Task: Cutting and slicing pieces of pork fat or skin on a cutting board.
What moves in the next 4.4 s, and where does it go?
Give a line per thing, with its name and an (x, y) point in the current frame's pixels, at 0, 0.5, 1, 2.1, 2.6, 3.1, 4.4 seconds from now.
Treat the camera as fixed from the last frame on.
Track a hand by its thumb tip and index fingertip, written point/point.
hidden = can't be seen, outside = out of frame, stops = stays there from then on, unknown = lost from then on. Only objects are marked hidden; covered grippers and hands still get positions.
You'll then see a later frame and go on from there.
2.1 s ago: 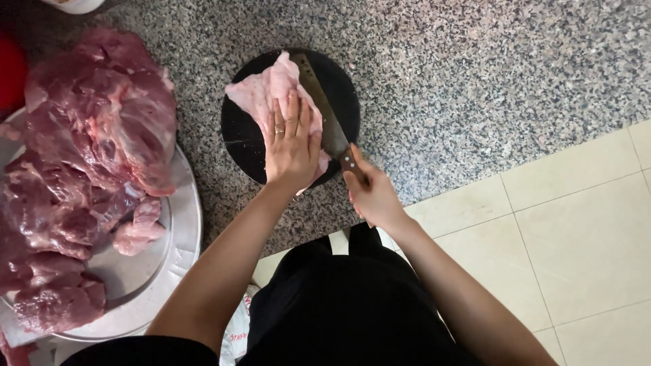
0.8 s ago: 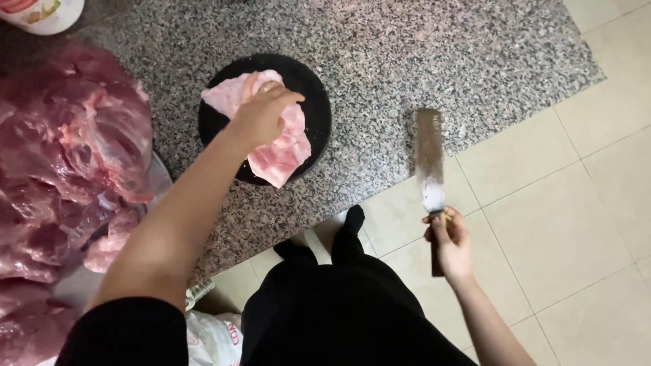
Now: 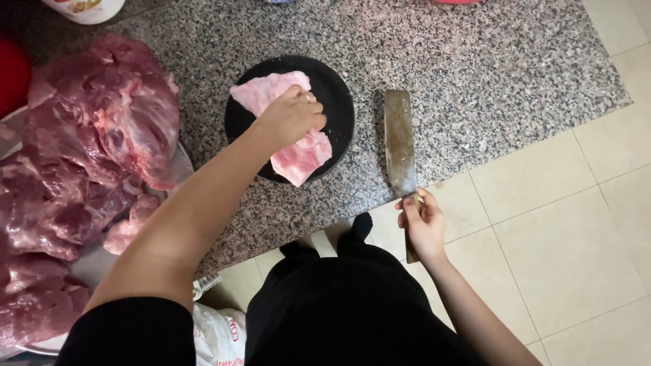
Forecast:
wooden-handled cleaver: (402, 168) (380, 157) (370, 134) (328, 125) (323, 122) (293, 77) (397, 148)
left hand: (320, 124)/(312, 124) (307, 120)/(281, 127) (302, 117)/(296, 96) (294, 111)/(275, 82) (288, 110)/(284, 83) (291, 119)/(278, 86) (294, 143)/(313, 132)
right hand: (410, 201)/(409, 189) (392, 212)/(404, 180) (380, 196)/(393, 166) (349, 175)/(353, 153) (346, 176)/(350, 149) (318, 117)/(315, 90) (435, 187)/(428, 160)

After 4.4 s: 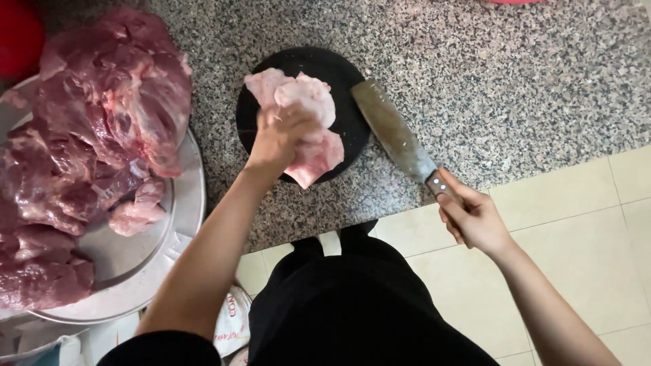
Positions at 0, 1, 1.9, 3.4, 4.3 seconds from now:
wooden-handled cleaver: (409, 153) (349, 140) (344, 150) (324, 146) (332, 220)
broad slab of pork fat: (300, 120) (297, 118) (294, 117) (290, 112) (295, 107)
left hand: (301, 136)/(322, 126) (326, 165)/(315, 170) (315, 147)/(305, 152) (309, 136)/(289, 102) (303, 128)/(288, 97)
right hand: (444, 199)/(440, 169) (374, 191)/(377, 161) (370, 208)/(371, 177) (336, 197)/(342, 171) (340, 272)/(345, 248)

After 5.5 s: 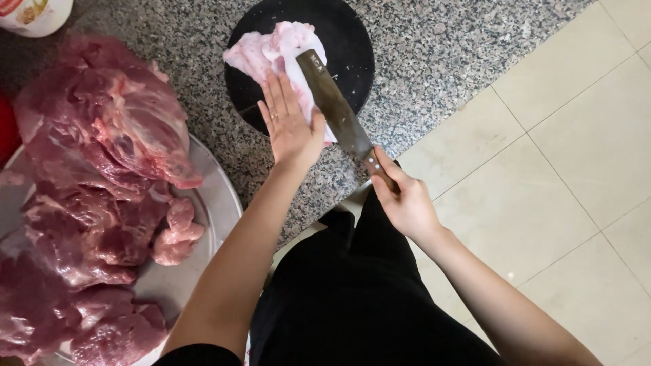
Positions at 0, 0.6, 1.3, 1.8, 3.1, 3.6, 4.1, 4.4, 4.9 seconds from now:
wooden-handled cleaver: (344, 122) (321, 103) (374, 177) (369, 112) (316, 108) (370, 138) (415, 154) (383, 157) (321, 102)
broad slab of pork fat: (287, 73) (282, 77) (288, 77) (288, 91) (292, 99) (285, 92) (280, 95) (280, 90) (266, 59)
left hand: (316, 110)/(278, 76) (310, 110)/(281, 74) (292, 109)/(262, 83) (292, 95)/(259, 71) (264, 78)/(255, 85) (238, 94)/(229, 100) (299, 141)/(302, 129) (290, 143)/(291, 126) (238, 94)/(239, 104)
right hand: (376, 183)/(377, 152) (347, 160)/(347, 131) (420, 215)/(408, 190) (403, 170)/(404, 140) (348, 151)/(343, 127) (423, 172)/(409, 143) (471, 172)/(456, 154) (440, 168)/(423, 154) (345, 110)/(334, 96)

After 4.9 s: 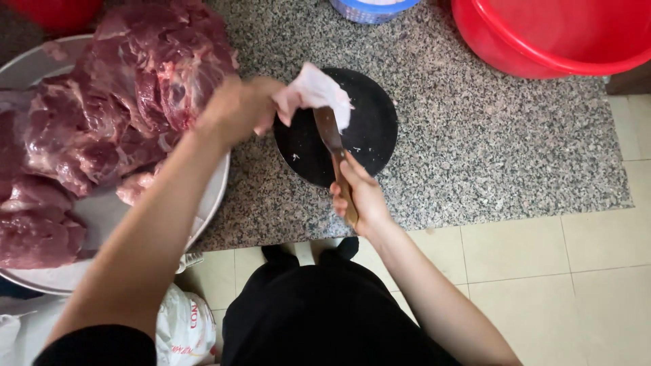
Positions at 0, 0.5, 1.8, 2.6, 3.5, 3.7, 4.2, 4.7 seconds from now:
wooden-handled cleaver: (334, 147) (402, 133) (358, 167) (383, 168) (350, 116) (353, 128) (351, 183) (369, 111)
broad slab of pork fat: (315, 94) (355, 98) (349, 92) (347, 97) (345, 88) stops
left hand: (280, 102)/(275, 109) (345, 145)/(348, 152) (353, 140)/(347, 107) (345, 139)/(333, 134) (338, 125)/(335, 92) (337, 123)/(335, 92) (325, 118)/(314, 90) (343, 110)/(343, 80)
right hand: (348, 164)/(346, 150) (409, 151)/(417, 141) (356, 223)/(373, 199) (375, 230)/(397, 207) (338, 172)/(357, 151) (341, 184)/(361, 164) (349, 239)/(368, 211) (353, 168)/(376, 147)

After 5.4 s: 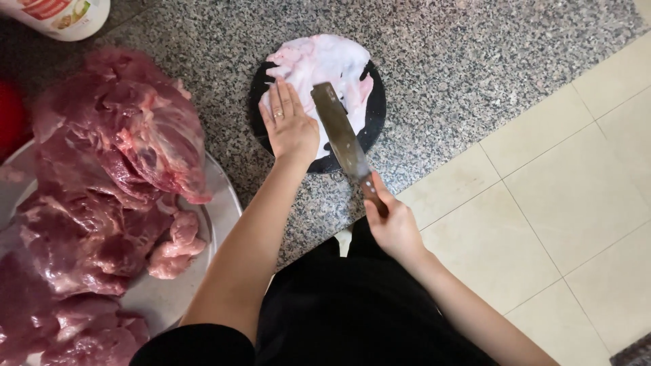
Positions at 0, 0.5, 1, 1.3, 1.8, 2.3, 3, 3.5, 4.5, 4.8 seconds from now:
wooden-handled cleaver: (346, 148) (419, 143) (437, 66) (440, 36) (439, 34) (375, 55) (260, 132) (317, 115) (454, 103) (456, 112)
broad slab of pork fat: (316, 87) (327, 97) (326, 114) (335, 122) outside outside stops
narrow strip of pork fat: (177, 248) (177, 248) (177, 248) (177, 248) (177, 248) (177, 248) (168, 268) (95, 320) (324, 132) (317, 121)
left hand: (303, 114)/(287, 85) (315, 94)/(293, 67) (344, 108)/(309, 95) (346, 116)/(330, 123) outside (153, 176)/(151, 161) (173, 266)/(180, 277) (116, 269)/(113, 263) (342, 155)/(345, 140) (280, 100)/(254, 89)
right hand: (365, 205)/(370, 175) (431, 199)/(441, 172) (454, 123)/(461, 95) (458, 95)/(463, 62) (463, 92)/(464, 58) (415, 105)/(406, 70) (297, 175)/(298, 142) (343, 169)/(350, 137) (460, 160)/(472, 132) (454, 169)/(470, 145)

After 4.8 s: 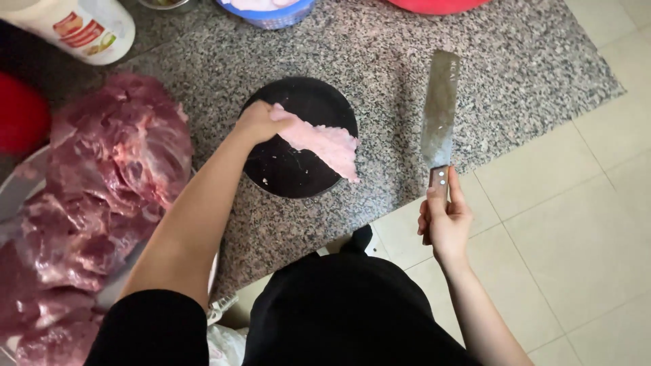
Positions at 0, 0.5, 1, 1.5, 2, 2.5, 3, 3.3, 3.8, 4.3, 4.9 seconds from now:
wooden-handled cleaver: (438, 137) (409, 136) (405, 135) (405, 138) (411, 141) (412, 143) (403, 144) (400, 141) (407, 142) (381, 147) (346, 155)
narrow strip of pork fat: (319, 140) (318, 133) (296, 138) (312, 149) (308, 152) (275, 43) (297, 144) (260, 115) (309, 130) (307, 132) (302, 121)
left hand: (291, 122)/(271, 112) (298, 110)/(292, 98) (251, 131)/(240, 114) (275, 177)/(268, 160) (294, 145)/(295, 136) (266, 42)/(278, 36) (301, 184)/(294, 187) (247, 117)/(249, 118) (286, 70)/(294, 73) (307, 159)/(296, 155) (301, 129)/(309, 119)
right hand: (435, 189)/(453, 169) (406, 190)/(424, 169) (402, 188)/(420, 167) (401, 189)/(419, 169) (407, 192)/(424, 171) (407, 196)/(425, 172) (403, 192)/(419, 172) (399, 191)/(415, 169) (405, 192)/(421, 170) (384, 194)/(399, 173) (346, 202)/(361, 181)

